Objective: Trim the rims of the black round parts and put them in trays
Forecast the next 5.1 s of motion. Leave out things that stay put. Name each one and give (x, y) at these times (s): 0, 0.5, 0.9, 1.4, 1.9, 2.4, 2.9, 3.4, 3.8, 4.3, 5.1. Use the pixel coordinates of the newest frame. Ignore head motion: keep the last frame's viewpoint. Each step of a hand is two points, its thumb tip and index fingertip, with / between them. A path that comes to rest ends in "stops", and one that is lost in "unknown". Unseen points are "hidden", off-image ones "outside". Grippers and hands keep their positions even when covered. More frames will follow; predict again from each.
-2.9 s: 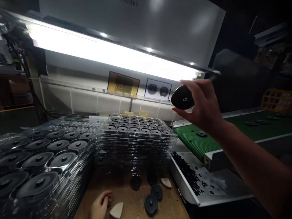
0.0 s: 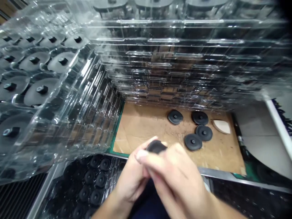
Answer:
black round plastic part: (156, 148) (160, 153) (163, 157) (149, 147) (147, 143) (152, 156) (156, 151) (151, 149) (152, 146) (151, 157) (144, 141)
cream triangular trimming pad: (139, 156) (162, 157) (162, 151) (162, 148) (160, 140) (151, 149) (151, 165) (171, 150) (171, 156) (150, 149) (158, 148)
right hand: (161, 168)/(148, 156) (167, 171)/(146, 170) (163, 169)/(145, 157) (163, 146)/(159, 139) (163, 141)/(159, 134) (153, 152)/(143, 149) (163, 161)/(152, 153) (174, 152)/(165, 148) (170, 154)/(165, 150) (161, 160)/(148, 153) (158, 150)/(159, 139)

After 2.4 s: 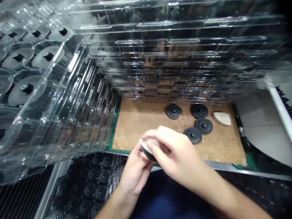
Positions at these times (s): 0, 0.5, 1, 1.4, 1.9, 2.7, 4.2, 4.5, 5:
black round plastic part: (149, 153) (152, 149) (147, 147) (148, 144) (147, 155) (140, 139) (141, 147) stops
cream triangular trimming pad: (146, 147) (146, 163) (167, 146) (169, 152) (145, 147) (156, 145) (156, 155) (154, 163) (154, 159)
left hand: (153, 151)/(151, 137) (158, 158)/(153, 139) (144, 150)/(145, 133) (142, 148)/(146, 132) (153, 151)/(152, 134) (137, 144)/(133, 126) (143, 157)/(132, 135) (143, 155)/(131, 135) (141, 155)/(130, 134)
right hand: (149, 150)/(139, 148) (159, 158)/(146, 151) (170, 149)/(161, 145) (168, 151)/(163, 146) (156, 157)/(142, 151) (157, 147)/(157, 136) (158, 159)/(149, 151) (158, 160)/(149, 151) (157, 157)/(148, 148)

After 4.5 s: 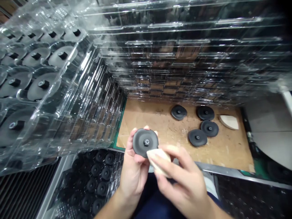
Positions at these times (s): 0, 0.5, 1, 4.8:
cream triangular trimming pad: (158, 160) (159, 156) (170, 128) (155, 135)
right hand: (163, 157)/(154, 147) (162, 154)/(153, 145) (170, 138)/(161, 128) (162, 141)/(147, 142)

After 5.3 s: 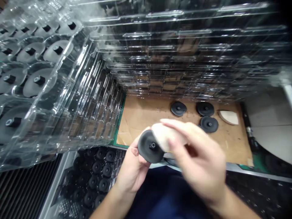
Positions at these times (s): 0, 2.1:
black round plastic part: (151, 146) (157, 173)
cream triangular trimming pad: (164, 136) (143, 152)
left hand: (149, 155)/(149, 131) (149, 167)/(166, 144)
right hand: (166, 140)/(157, 130) (167, 160)/(150, 159)

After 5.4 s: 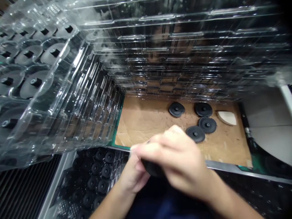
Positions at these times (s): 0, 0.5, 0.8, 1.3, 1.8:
black round plastic part: (153, 167) (150, 153) (149, 152) (147, 143) (141, 153)
cream triangular trimming pad: (134, 150) (170, 137) (163, 146) (166, 145) (166, 134)
left hand: (147, 161)/(159, 144) (145, 165)/(151, 136) (145, 162)/(148, 135) (143, 150)/(146, 132) (132, 160)/(140, 135)
right hand: (156, 151)/(138, 154) (171, 141)/(163, 134) (170, 150)/(153, 146) (167, 142)/(162, 141) (167, 132)/(160, 129)

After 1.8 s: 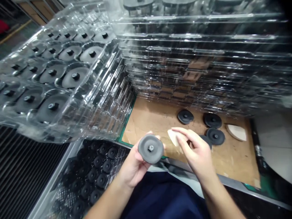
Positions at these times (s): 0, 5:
black round plastic part: (151, 149) (141, 136)
left hand: (144, 154)/(151, 133) (21, 105)/(23, 100)
right hand: (176, 135)/(168, 132) (137, 136)/(139, 126)

